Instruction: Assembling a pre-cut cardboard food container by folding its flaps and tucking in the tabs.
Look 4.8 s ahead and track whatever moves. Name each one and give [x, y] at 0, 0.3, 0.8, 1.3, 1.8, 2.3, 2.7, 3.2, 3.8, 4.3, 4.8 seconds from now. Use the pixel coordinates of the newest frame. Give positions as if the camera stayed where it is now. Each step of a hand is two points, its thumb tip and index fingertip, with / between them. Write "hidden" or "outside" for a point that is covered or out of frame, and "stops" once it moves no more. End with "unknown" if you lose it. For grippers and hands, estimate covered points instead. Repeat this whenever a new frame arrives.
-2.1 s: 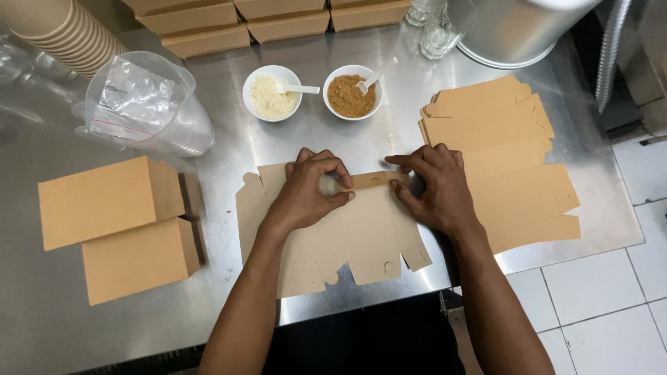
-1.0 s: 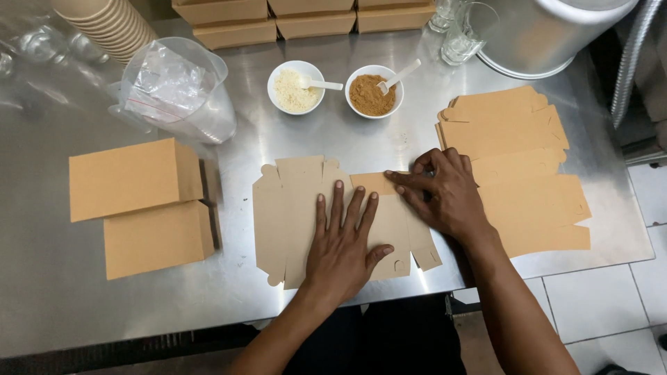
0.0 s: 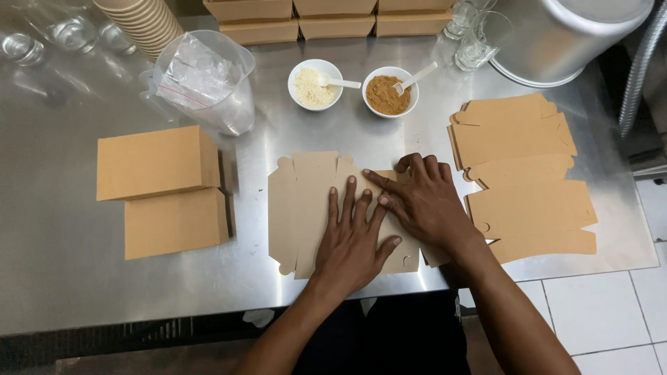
left hand: [404, 238]/[385, 203] [403, 239]/[383, 201] [401, 239]/[381, 192] [401, 240]/[379, 191] [402, 239]/[382, 191] [400, 239]/[381, 197] [363, 218]/[361, 198] [339, 199]/[334, 170] [339, 199]/[338, 182] [341, 205]/[342, 181] [343, 204]/[340, 180]
right hand: [377, 198]/[367, 174] [382, 197]/[375, 174] [394, 189]/[397, 170] [403, 185]/[411, 170] [391, 191]/[382, 172] [374, 188]/[371, 173] [366, 182]/[357, 166] [366, 184]/[356, 168] [356, 189]/[353, 182] [352, 194]/[349, 176] [354, 187]/[357, 180]

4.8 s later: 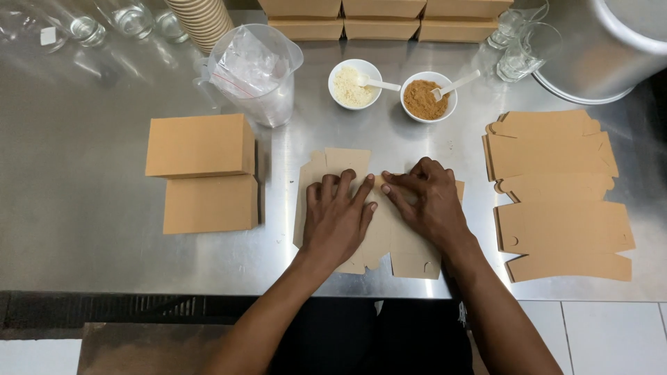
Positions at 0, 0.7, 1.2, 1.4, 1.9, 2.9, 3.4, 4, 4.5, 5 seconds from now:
pre-cut kraft cardboard box blank: [378, 218] [378, 218] [379, 219] [378, 219] [378, 219] [391, 215] [389, 220] stops
left hand: [373, 204]/[371, 181] [392, 215]/[376, 179] [385, 221]/[368, 183] [383, 222]/[363, 186] [372, 213]/[361, 188] [348, 195]/[338, 156] [345, 199]/[348, 187] [360, 207]/[376, 180] [374, 218]/[375, 177] [358, 216]/[359, 179]
right hand: [384, 189]/[387, 182] [389, 189]/[387, 181] [379, 201]/[377, 184] [375, 204]/[371, 182] [392, 191]/[390, 179] [406, 189]/[401, 175] [405, 188]/[401, 175] [404, 190]/[397, 173] [398, 200]/[394, 184] [398, 200]/[394, 183]

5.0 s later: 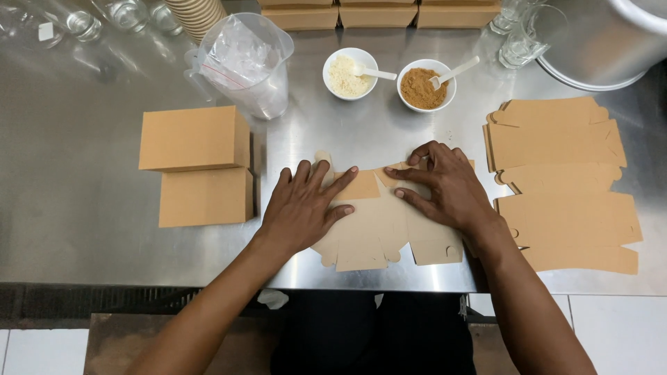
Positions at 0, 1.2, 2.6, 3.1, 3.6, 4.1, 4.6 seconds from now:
left hand: [353, 208]/[355, 171] [354, 211]/[347, 176] [337, 193]/[321, 157] [337, 193]/[328, 178] [339, 197]/[327, 183] [339, 199]/[327, 175] [340, 199]/[318, 173]

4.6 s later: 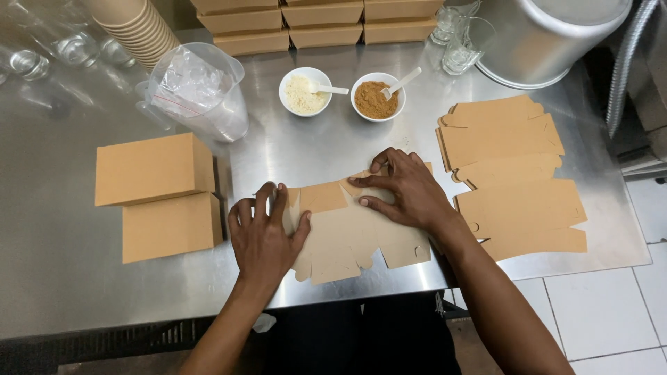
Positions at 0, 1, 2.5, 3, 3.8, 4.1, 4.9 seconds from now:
pre-cut kraft cardboard box blank: [350, 222] [348, 223] [343, 207] stops
left hand: [307, 213]/[282, 190] [303, 219]/[287, 193] [396, 229]/[405, 204] [408, 222]/[418, 195] stops
right hand: [358, 201]/[357, 185] [359, 199]/[358, 183] [437, 250]/[428, 229] [434, 244]/[428, 226] [428, 223]/[429, 203] [419, 215]/[429, 191] [420, 214]/[428, 188]

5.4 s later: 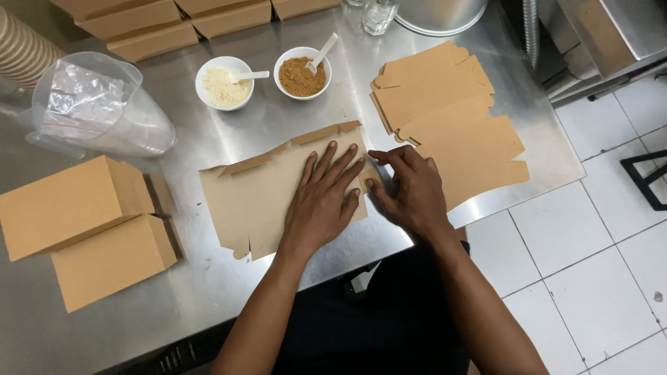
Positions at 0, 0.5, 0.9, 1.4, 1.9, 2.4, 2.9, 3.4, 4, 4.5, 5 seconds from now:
left hand: [359, 190]/[364, 163] [357, 190]/[364, 161] [358, 189]/[364, 160] [359, 189]/[364, 162] [359, 190]/[375, 171] [359, 189]/[372, 172] [359, 190]/[373, 172] [359, 191]/[373, 171] [357, 192]/[371, 176] [343, 234]/[337, 189] [335, 227]/[321, 204]
right hand: [370, 182]/[370, 153] [368, 180]/[369, 155] [368, 181]/[370, 155] [370, 181]/[370, 154] [363, 188]/[374, 146] [380, 183]/[382, 138] [390, 182]/[380, 141] [379, 185]/[375, 148] [377, 185]/[374, 145] [382, 182]/[375, 161] [369, 206]/[365, 193]

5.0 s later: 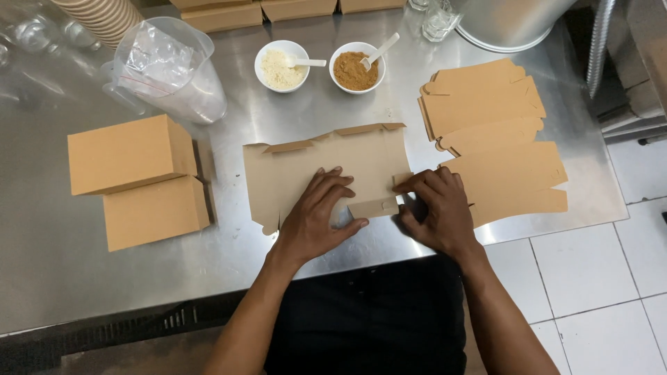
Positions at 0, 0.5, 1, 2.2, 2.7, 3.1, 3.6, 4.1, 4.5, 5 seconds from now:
left hand: [364, 222]/[354, 197] [351, 195]/[351, 193] [345, 191]/[348, 174] [341, 193]/[352, 176] [346, 195]/[350, 176] [353, 194]/[350, 177] [352, 195]/[349, 176] [346, 195]/[346, 178] [336, 197]/[344, 175] [315, 231]/[301, 187]
right hand: [399, 208]/[397, 194] [394, 196]/[400, 189] [385, 206]/[383, 183] [340, 237]/[347, 192] [355, 229]/[349, 196] [379, 221]/[370, 191] [379, 223]/[383, 185] [377, 221]/[387, 185] [378, 219]/[372, 194] [379, 221]/[374, 193]

